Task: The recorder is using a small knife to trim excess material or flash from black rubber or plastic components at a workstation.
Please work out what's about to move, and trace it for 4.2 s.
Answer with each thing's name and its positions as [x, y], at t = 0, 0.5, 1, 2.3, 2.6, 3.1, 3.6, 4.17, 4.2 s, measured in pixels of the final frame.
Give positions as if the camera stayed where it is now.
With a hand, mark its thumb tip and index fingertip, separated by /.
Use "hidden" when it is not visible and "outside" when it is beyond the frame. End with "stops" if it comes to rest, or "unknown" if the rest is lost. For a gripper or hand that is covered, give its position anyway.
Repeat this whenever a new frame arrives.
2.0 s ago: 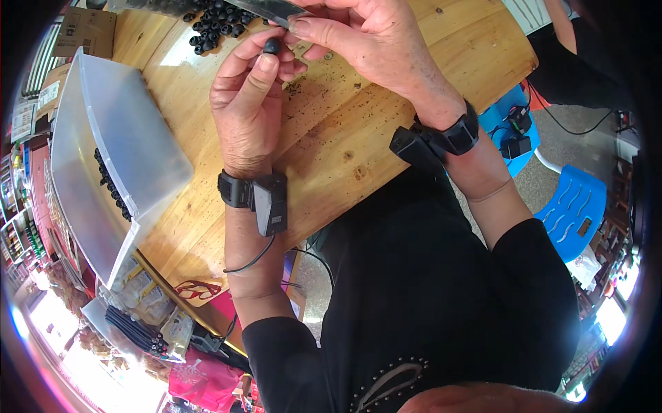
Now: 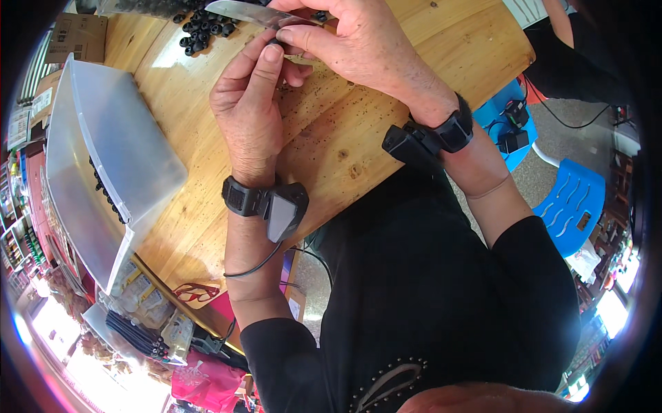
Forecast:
yellow-handled knife: [300, 24] [307, 29] [306, 25] [300, 32] [301, 27] [297, 27] [275, 13] [293, 32] [294, 33]
small black rubber cap: [275, 43] [263, 49] [266, 44] [265, 48] [265, 43] [254, 42] [259, 47] stops
left hand: [272, 51]/[273, 27] [245, 56]/[248, 22] [263, 63]/[259, 29] [237, 55]/[262, 36] [253, 60]/[262, 36] [244, 55]/[250, 34] [245, 61]/[252, 40] [261, 55]/[258, 41] [261, 56]/[258, 41]
right hand: [283, 28]/[272, 12] [271, 53]/[248, 20] [277, 49]/[253, 23] [279, 45]/[261, 22] [280, 41]/[265, 22] [279, 42]/[264, 24] [279, 20]/[263, 9] [275, 39]/[257, 21] [275, 39]/[257, 21]

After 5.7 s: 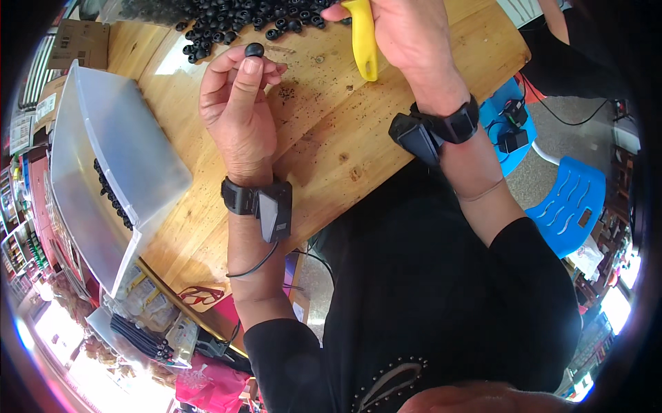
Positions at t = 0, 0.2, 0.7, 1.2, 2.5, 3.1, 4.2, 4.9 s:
yellow-handled knife: [359, 10] [365, 1] [414, 8] [409, 31] outside [207, 64] [220, 58] [212, 64]
small black rubber cap: [254, 51] [257, 50] [82, 153] hidden hidden hidden hidden hidden
small black rubber cap: hidden hidden hidden hidden [228, 61] [189, 87] [203, 82] [204, 81]
left hand: [250, 65]/[248, 51] [255, 62]/[245, 51] [89, 156]/[80, 154] [175, 87]/[164, 78] [228, 71]/[219, 45] [197, 97]/[176, 78] [202, 95]/[192, 72] [204, 92]/[197, 72]
right hand: outside outside outside [410, 6]/outside outside [187, 71]/[175, 72] [204, 68]/[187, 63] [204, 78]/[189, 77]

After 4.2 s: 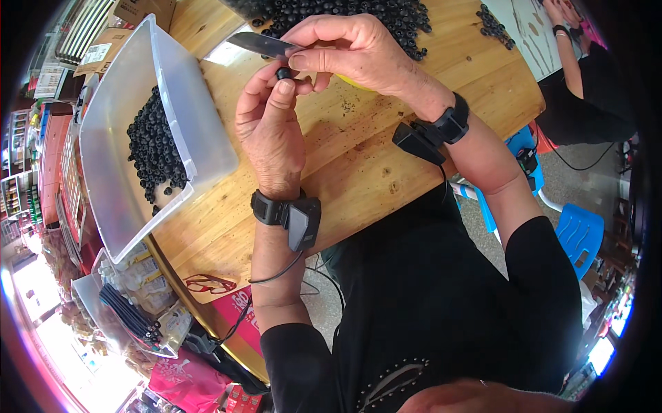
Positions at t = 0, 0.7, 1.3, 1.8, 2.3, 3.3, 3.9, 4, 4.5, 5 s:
small black rubber cap: [284, 74] [285, 74] [296, 75] [291, 74] [292, 75] [290, 75] [293, 77] [293, 77] [294, 75] [202, 96]
left hand: [281, 85]/[276, 62] [284, 83]/[280, 64] [295, 85]/[293, 62] [286, 84]/[285, 61] [290, 86]/[290, 60] [285, 86]/[286, 61] [288, 91]/[288, 63] [286, 91]/[287, 65] [289, 83]/[289, 64] [210, 96]/[194, 78]
right hand: [293, 61]/[276, 52] [291, 70]/[276, 65] [292, 62]/[287, 62] [293, 66]/[282, 69] [293, 54]/[286, 62] [291, 51]/[287, 61] [295, 54]/[287, 61] [295, 59]/[288, 65] [290, 53]/[288, 53] [291, 45]/[281, 51]

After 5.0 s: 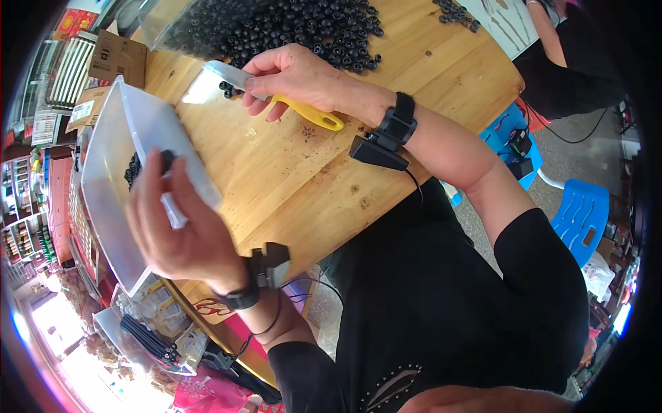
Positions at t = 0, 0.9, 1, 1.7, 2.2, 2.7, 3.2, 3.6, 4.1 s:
yellow-handled knife: [272, 95] outside outside [332, 23] [327, 7] [322, 14] [280, 25] [270, 70] [272, 80]
pile of black rubber caps: [305, 31] [305, 31] [299, 30] [293, 55] [286, 62] [280, 67] [272, 97] stops
left hand: [174, 158]/[156, 148] [307, 109]/[275, 78] [306, 108]/[273, 79] [306, 108]/[277, 81] [307, 106]/[278, 85] [304, 108]/[275, 84] [284, 115]/[259, 112] [287, 113]/[277, 105] [253, 113]/[251, 92]
right hand: [243, 86]/[238, 91] outside outside [324, 25]/[311, 24] [319, 11]/[307, 7] [302, 21]/[290, 23] [271, 27]/[255, 21] [248, 69]/[231, 58] [257, 86]/[241, 76]

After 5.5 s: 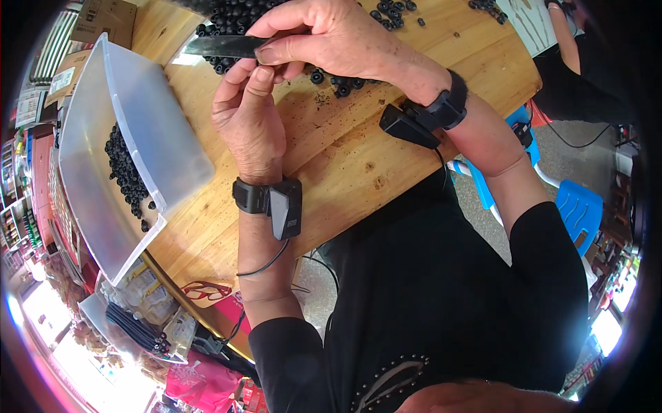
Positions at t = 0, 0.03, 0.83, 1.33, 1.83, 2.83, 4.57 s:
yellow-handled knife: [277, 50] [277, 49] [285, 46] [287, 33] [287, 32] [316, 11] [303, 16]
left hand: [255, 75]/[254, 56] [254, 75]/[253, 56] [253, 76]/[251, 54] [260, 76]/[262, 48] [258, 82]/[261, 51] [225, 68]/[214, 50] [274, 51]/[269, 30]
right hand: [257, 57]/[244, 54] [257, 57]/[244, 55] [268, 51]/[253, 52] [261, 37]/[253, 39] [259, 30]/[253, 34] outside [277, 17]/[270, 18]

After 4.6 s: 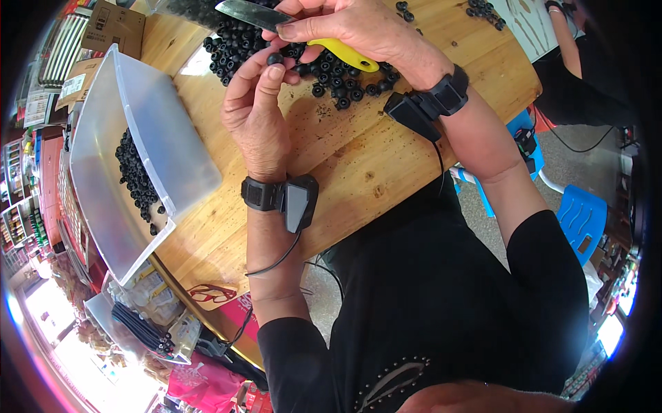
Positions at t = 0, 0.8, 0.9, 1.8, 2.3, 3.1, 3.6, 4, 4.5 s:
yellow-handled knife: [302, 32] [295, 41] [295, 41] [293, 44] [295, 40] [293, 42] [287, 51] [286, 40] [289, 43]
small black rubber cap: [275, 60] [259, 64] [262, 63] [271, 59] [269, 60] [275, 62] [266, 62] stops
left hand: [275, 67]/[270, 46] [245, 73]/[264, 46] [248, 74]/[266, 46] [259, 71]/[262, 50] [266, 71]/[263, 45] [269, 74]/[269, 51] [259, 74]/[262, 51] [260, 76]/[263, 49] [261, 85]/[259, 48]
right hand: [278, 34]/[271, 35] [271, 41]/[260, 40] [272, 41]/[260, 40] [271, 47]/[259, 45] [273, 39]/[260, 40] [268, 45]/[257, 44] [269, 54]/[258, 55] [265, 40]/[255, 46] [269, 44]/[257, 47]

